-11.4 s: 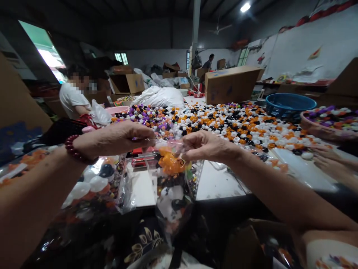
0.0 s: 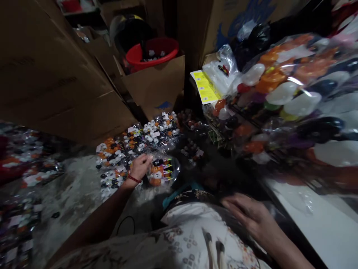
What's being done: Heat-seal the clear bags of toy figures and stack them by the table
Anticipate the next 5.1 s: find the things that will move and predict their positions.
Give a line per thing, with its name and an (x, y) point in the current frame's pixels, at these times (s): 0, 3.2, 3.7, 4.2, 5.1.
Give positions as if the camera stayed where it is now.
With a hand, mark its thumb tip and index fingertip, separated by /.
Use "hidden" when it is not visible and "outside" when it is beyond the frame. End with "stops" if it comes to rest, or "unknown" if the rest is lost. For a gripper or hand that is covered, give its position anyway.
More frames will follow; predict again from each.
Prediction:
clear bag of toy figures: hidden outside (354, 255) outside outside
left hand: (152, 157)/(152, 163) outside outside unknown
right hand: (226, 203)/(221, 206) outside outside outside outside

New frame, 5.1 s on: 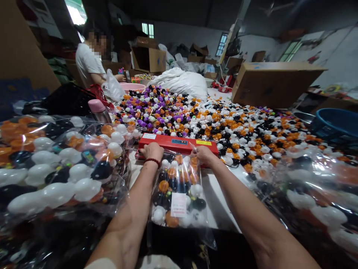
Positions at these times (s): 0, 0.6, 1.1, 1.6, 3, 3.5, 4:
left hand: (159, 150)/(159, 150) (162, 148)/(162, 150) (167, 145)/(166, 149) (177, 123)/(176, 136) outside outside unknown
right hand: (191, 157)/(193, 158) (191, 156)/(192, 158) (192, 156)/(193, 158) (195, 150)/(199, 142) unknown

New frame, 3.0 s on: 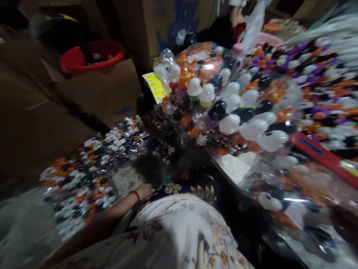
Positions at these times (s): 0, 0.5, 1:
left hand: (155, 190)/(150, 194) (184, 190)/(185, 195) (17, 201)/(48, 179)

